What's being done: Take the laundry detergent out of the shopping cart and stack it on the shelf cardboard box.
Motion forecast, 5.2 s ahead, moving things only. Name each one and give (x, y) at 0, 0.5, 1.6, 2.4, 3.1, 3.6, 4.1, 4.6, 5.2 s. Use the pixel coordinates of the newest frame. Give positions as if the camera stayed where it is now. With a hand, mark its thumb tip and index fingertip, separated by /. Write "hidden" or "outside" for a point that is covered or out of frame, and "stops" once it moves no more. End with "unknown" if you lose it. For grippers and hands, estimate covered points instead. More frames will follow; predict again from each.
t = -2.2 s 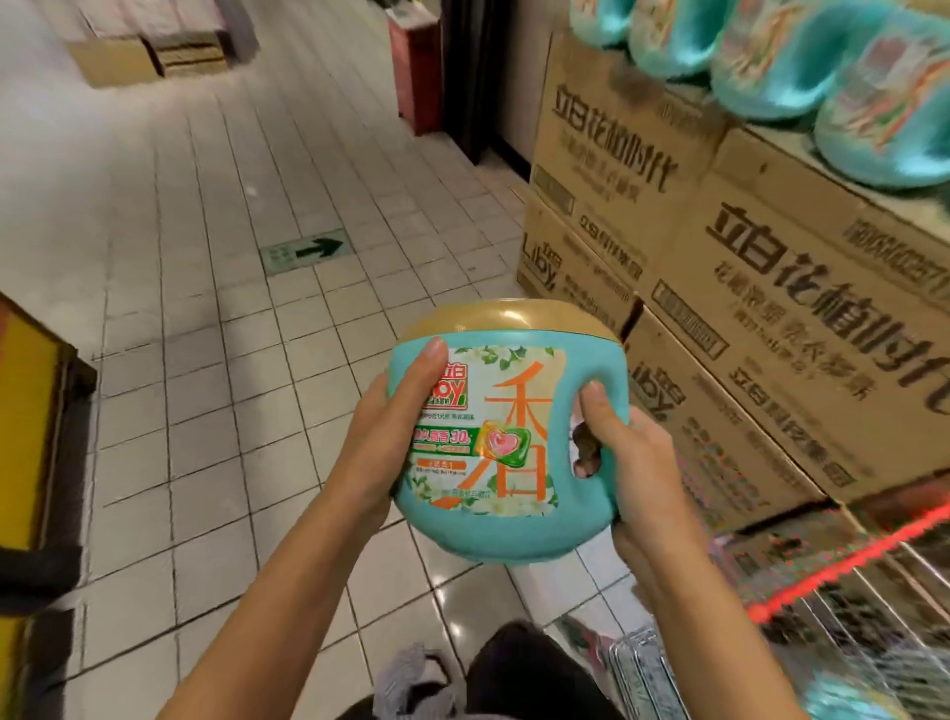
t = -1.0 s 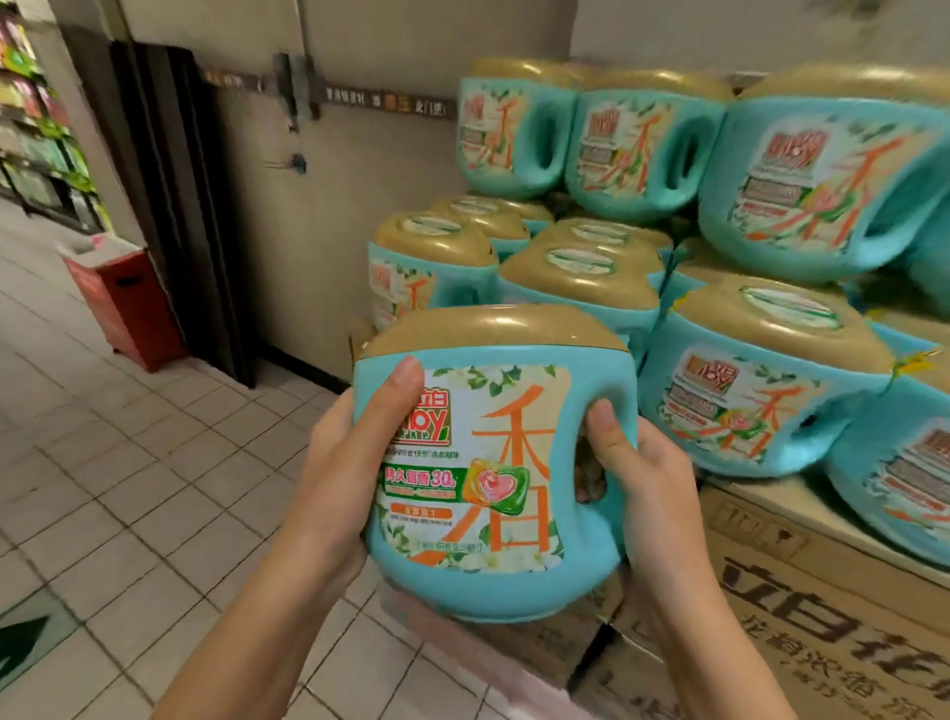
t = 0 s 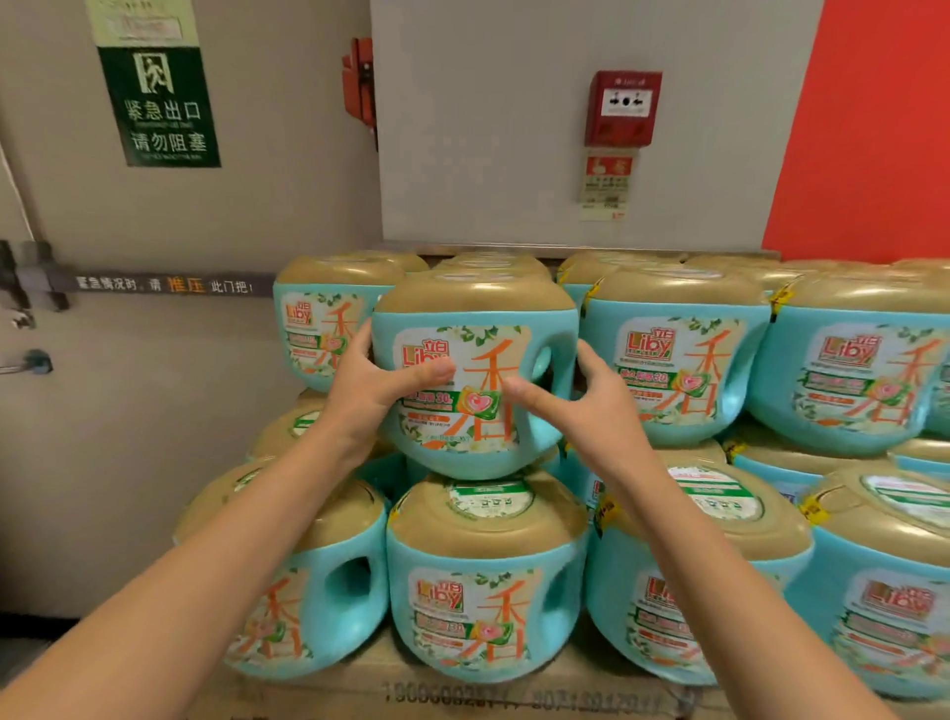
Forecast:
teal detergent tub with gold lid: (475, 371) (485, 361) (486, 353) (473, 381) hidden hidden hidden hidden hidden
left hand: (459, 375)/(427, 325) (470, 410)/(399, 323) (471, 398)/(394, 334) outside unknown
right hand: (503, 384)/(531, 345) (498, 378)/(579, 328) (518, 373)/(565, 334) outside unknown

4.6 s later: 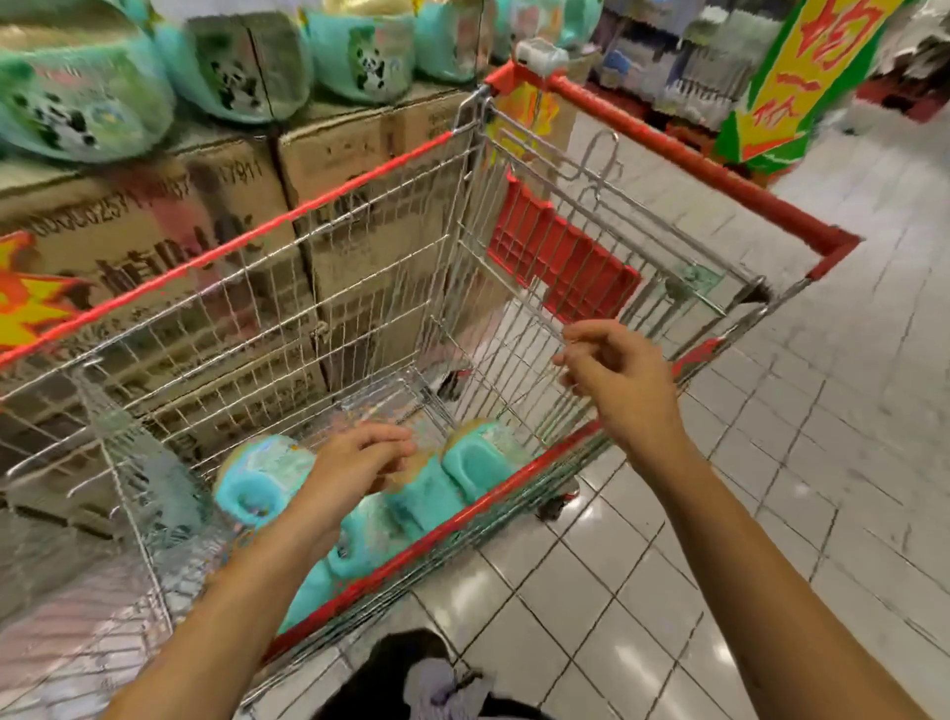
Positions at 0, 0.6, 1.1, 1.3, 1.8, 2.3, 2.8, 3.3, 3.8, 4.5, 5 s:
teal detergent tub with gold lid: (484, 457) (484, 457) (487, 464) (493, 458) (483, 445) (423, 393) (327, 427) outside hidden hidden hidden
teal detergent tub with gold lid: (422, 494) (422, 494) (416, 486) (421, 484) (440, 514) (440, 514) (440, 514) hidden hidden hidden hidden
left hand: (409, 439)/(415, 430) (438, 454)/(439, 450) (442, 488)/(442, 481) (442, 486)/(440, 479) (430, 435)/(444, 449) (368, 372)/(396, 370) (240, 423)/(260, 425) unknown
right hand: (566, 345)/(552, 332) (495, 397)/(498, 404) (462, 491)/(457, 483) (462, 459)/(465, 461) (477, 379)/(499, 394) (438, 315)/(462, 343) (321, 323)/(342, 363) outside unknown

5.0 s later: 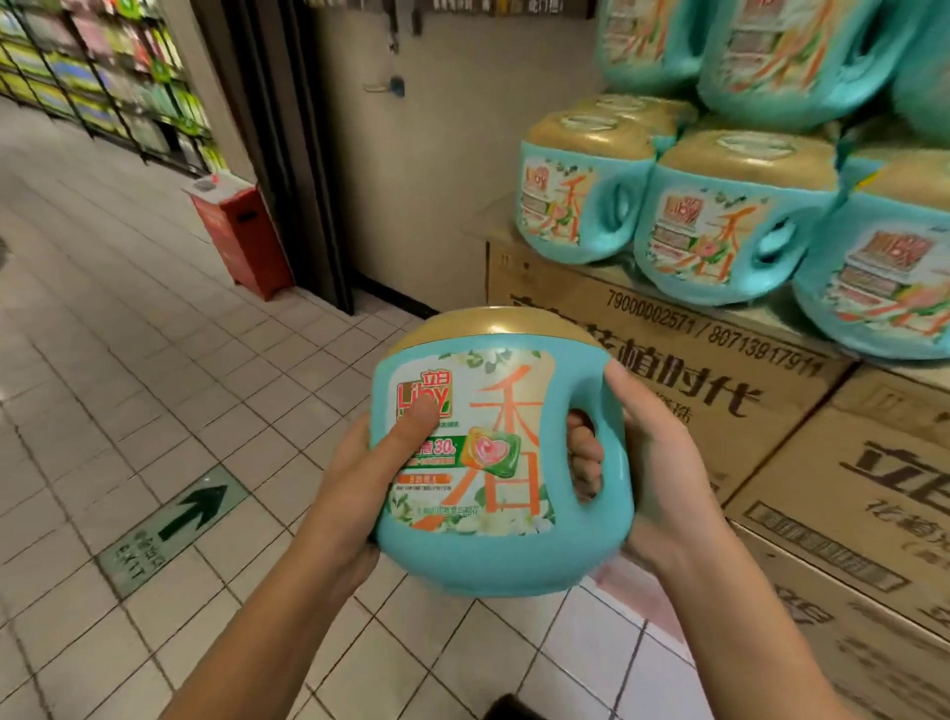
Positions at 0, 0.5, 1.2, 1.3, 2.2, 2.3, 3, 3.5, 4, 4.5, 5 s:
teal detergent tub with gold lid: (500, 453) (547, 161) outside outside (619, 15) (621, 14) (618, 12) (618, 12) hidden hidden hidden
left hand: (451, 403)/(454, 405) (500, 112)/(509, 146) outside (580, 11)/outside (602, 35)/outside (596, 34)/(584, 3) (552, 57)/(548, 35) (566, 271)/(574, 260) (724, 655)/(742, 667) outside unknown
right hand: (598, 361)/(579, 396) (652, 92)/(619, 126) outside outside (650, 39)/(687, 23) (645, 40)/(672, 34) (704, 56)/(700, 44) (767, 408)/(764, 394) outside unknown

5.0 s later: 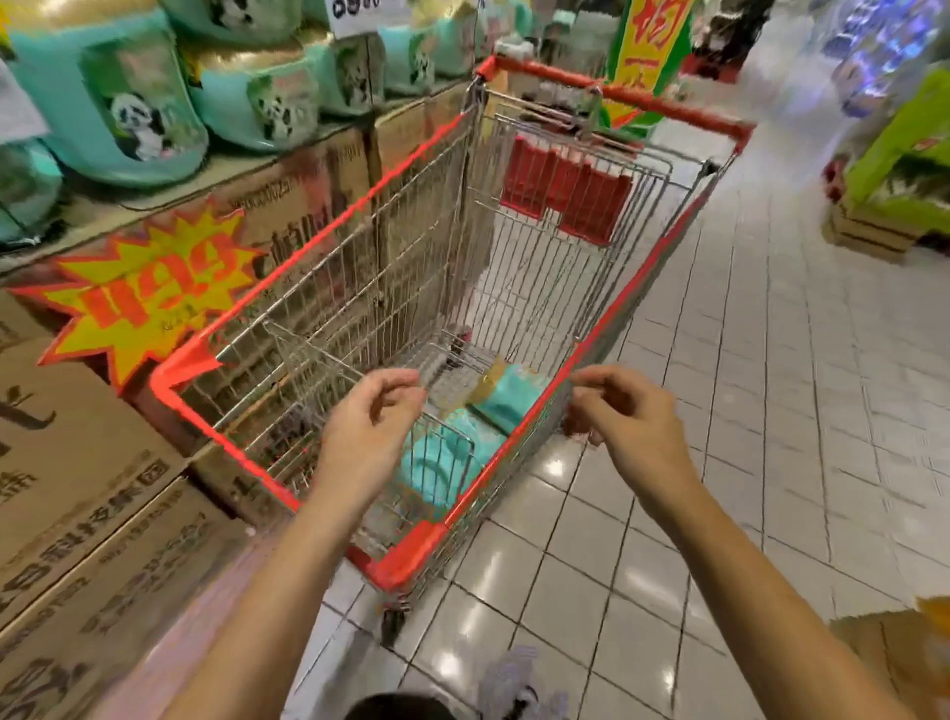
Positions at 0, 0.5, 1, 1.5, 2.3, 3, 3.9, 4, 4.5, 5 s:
teal detergent tub with gold lid: (509, 398) (509, 398) (509, 398) (509, 405) (479, 310) (506, 255) (495, 302) (491, 330) (375, 638) outside
left hand: (421, 391)/(427, 371) (468, 299)/(473, 296) (512, 380)/(488, 390) (516, 406)/(491, 415) (499, 299)/(462, 308) (501, 233)/(449, 275) (479, 311)/(449, 334) (472, 350)/(441, 368) outside outside
right hand: (578, 383)/(568, 371) (529, 273)/(530, 272) (530, 348)/(517, 342) (534, 389)/(515, 389) (496, 320)/(476, 304) (526, 239)/(508, 242) (494, 258)/(488, 278) (490, 287)/(477, 311) (394, 552)/(357, 554) outside

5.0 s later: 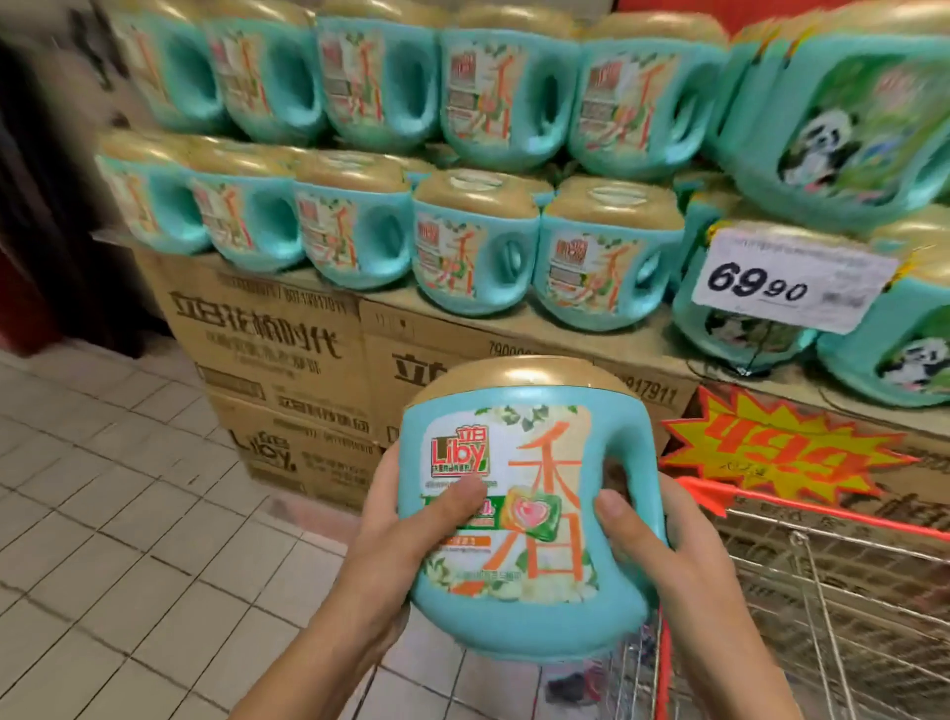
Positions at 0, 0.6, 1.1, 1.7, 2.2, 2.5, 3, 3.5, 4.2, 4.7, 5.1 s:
teal detergent tub with gold lid: (530, 505) (507, 153) (612, 71) (633, 102) (634, 102) (639, 108) stops
left hand: (495, 510)/(461, 433) (481, 144)/(479, 88) (591, 83)/(569, 19) (618, 134)/(572, 55) (613, 133)/(566, 92) (574, 176)/(552, 114) (491, 273)/(419, 197) (489, 275)/(416, 197) (490, 276)/(417, 197) (467, 295)/(436, 251) (501, 485)/(519, 470)
right hand: (595, 513)/(590, 461) (544, 183)/(604, 145) (632, 98)/(739, 48) (665, 120)/(715, 98) (654, 136)/(687, 118) (661, 200)/(689, 182) (568, 283)/(636, 263) (566, 281)/(623, 267) (576, 294)/(630, 266) (590, 306)/(641, 280) (652, 569)/(649, 547)

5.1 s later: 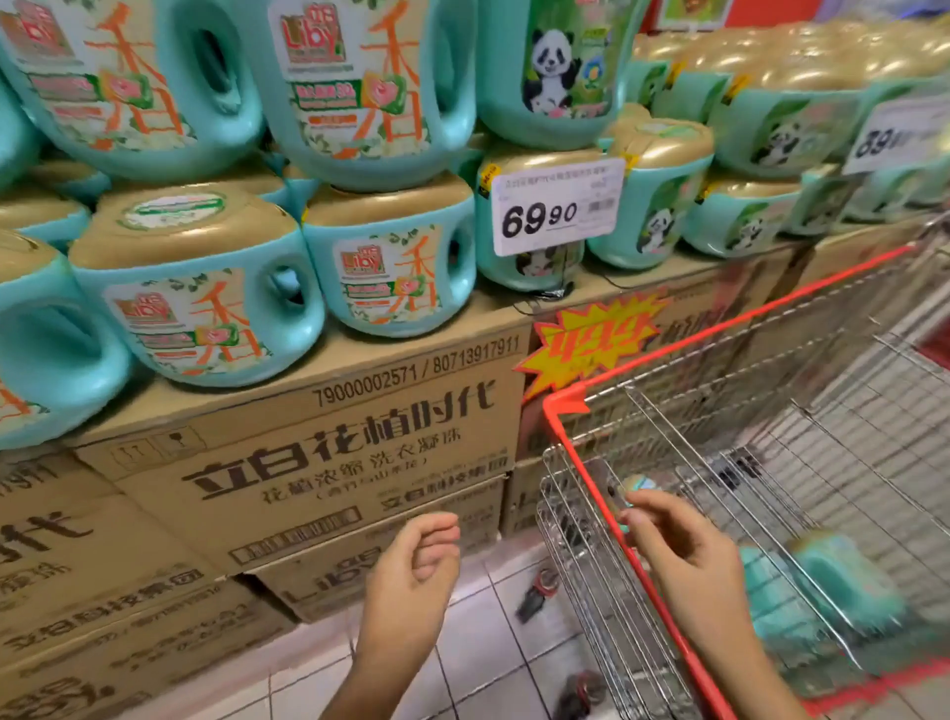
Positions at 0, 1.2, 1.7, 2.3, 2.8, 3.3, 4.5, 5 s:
teal detergent tub with gold lid: (846, 582) (846, 582) (846, 582) (843, 588) (853, 518) (890, 398) outside outside
left hand: (452, 550)/(463, 523) (855, 507)/(869, 501) unknown
right hand: (623, 521)/(618, 509) outside (881, 544)/(875, 539) (848, 579)/(853, 582) (880, 507)/(867, 513) (928, 390)/(903, 382) outside/(933, 370) outside

